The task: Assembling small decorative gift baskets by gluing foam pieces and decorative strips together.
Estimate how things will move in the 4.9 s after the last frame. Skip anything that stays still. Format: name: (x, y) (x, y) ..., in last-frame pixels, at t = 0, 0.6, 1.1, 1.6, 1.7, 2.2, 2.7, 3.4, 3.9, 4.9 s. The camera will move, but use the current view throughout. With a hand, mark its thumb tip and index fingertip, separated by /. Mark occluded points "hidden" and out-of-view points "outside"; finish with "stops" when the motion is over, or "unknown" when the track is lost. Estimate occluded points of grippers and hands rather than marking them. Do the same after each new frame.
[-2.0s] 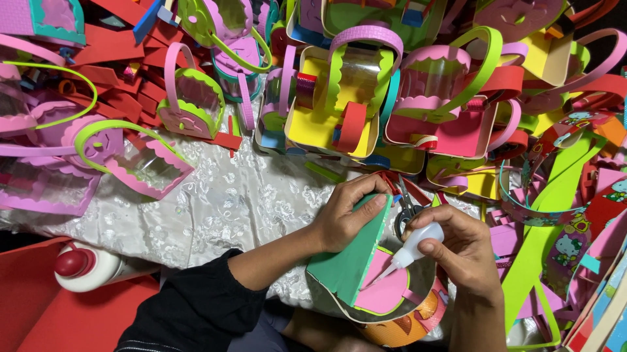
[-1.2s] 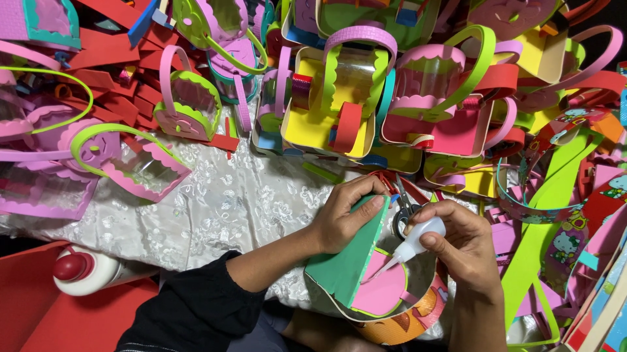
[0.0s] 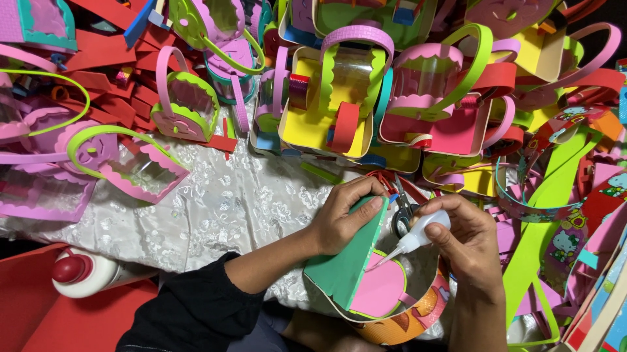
small white glue bottle: (423, 232) (426, 227) (493, 235) (463, 239) stops
orange and blue patterned foam strip: (428, 307) (430, 306) (433, 291) (417, 286) (448, 274) (480, 254) (486, 249) (470, 230) (439, 220) (421, 208)
left hand: (381, 200)/(382, 209) (382, 200)/(382, 209) (376, 193)/(380, 205) (372, 190)/(374, 202) (371, 187)/(370, 198) (372, 187)/(370, 200) (370, 184)/(375, 201) (367, 184)/(369, 197) (365, 184)/(368, 198) (355, 172)/(355, 200)
right hand: (428, 225)/(422, 213) (433, 220)/(428, 207) (503, 227)/(507, 222) (436, 341)/(413, 280) (426, 351)/(425, 253) (373, 310)/(373, 295) (376, 301)/(376, 293) (371, 285)/(371, 284) (367, 279)/(370, 281) (366, 278)/(370, 278)

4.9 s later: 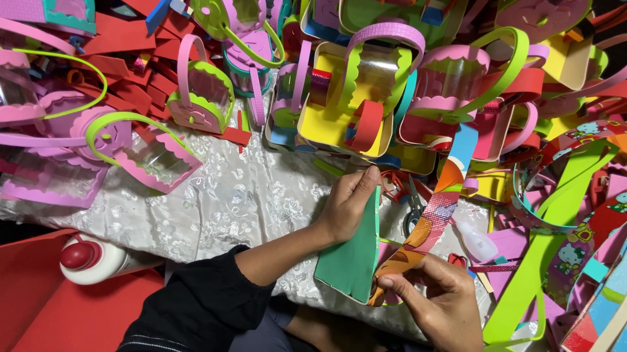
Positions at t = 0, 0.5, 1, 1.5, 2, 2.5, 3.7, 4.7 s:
orange and blue patterned foam strip: (439, 210) (431, 203) (432, 204) (428, 205) (425, 203) (421, 200) (415, 198) (411, 197)
left hand: (373, 171)/(371, 200) (375, 171)/(364, 202) (378, 171)/(379, 207) (379, 174)/(385, 205) (380, 173)/(378, 208) (384, 174)/(383, 203) (385, 174)/(371, 200) (388, 177)/(375, 204)
right hand: (379, 278)/(383, 278) (383, 270)/(389, 274) (388, 271)/(391, 267) (379, 275)/(385, 248) (376, 273)/(381, 258) (382, 261)/(378, 256) (377, 252)/(375, 245) (371, 250)/(382, 267)

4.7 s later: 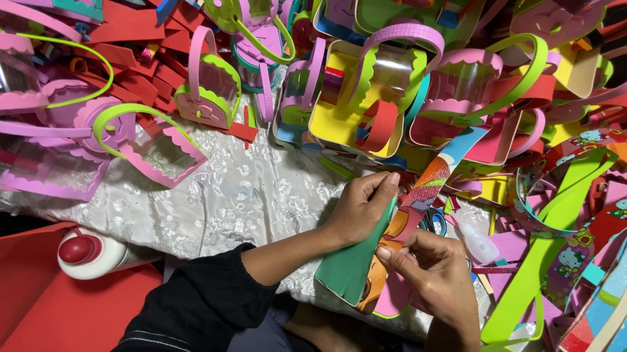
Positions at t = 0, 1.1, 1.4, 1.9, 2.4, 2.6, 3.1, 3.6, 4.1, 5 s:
small white glue bottle: (479, 244) (479, 244) (479, 244) (481, 245) (509, 250) (522, 240) (459, 220) (484, 233) (478, 239) (458, 237)
green foam base piece: (355, 259) (355, 259) (354, 261) (351, 261) (350, 262) (346, 257) (384, 236) (412, 255) (407, 258) (413, 258)
orange and blue patterned foam strip: (419, 198) (420, 198) (426, 201) (421, 208) (426, 204) (416, 195) (397, 182) (408, 189) (375, 187) (375, 189)
small pink foam basket with lime trim: (395, 295) (395, 295) (395, 295) (395, 295) (395, 295) (385, 304) (351, 289) (396, 320) stops
left hand: (397, 178)/(382, 204) (394, 174)/(388, 201) (397, 177)/(398, 205) (400, 224)/(418, 209) (414, 224)/(421, 213) (404, 208)/(428, 200) (383, 197)/(387, 209) (404, 233)/(409, 229) (386, 230)/(388, 229) (391, 231)/(384, 232)
right hand: (378, 250)/(388, 267) (386, 242)/(386, 256) (406, 244)/(406, 251) (465, 248)/(492, 237) (508, 258)/(513, 249) (533, 244)/(529, 231) (480, 211)/(464, 199) (502, 223)/(481, 208) (493, 226)/(473, 218) (465, 227)/(453, 217)

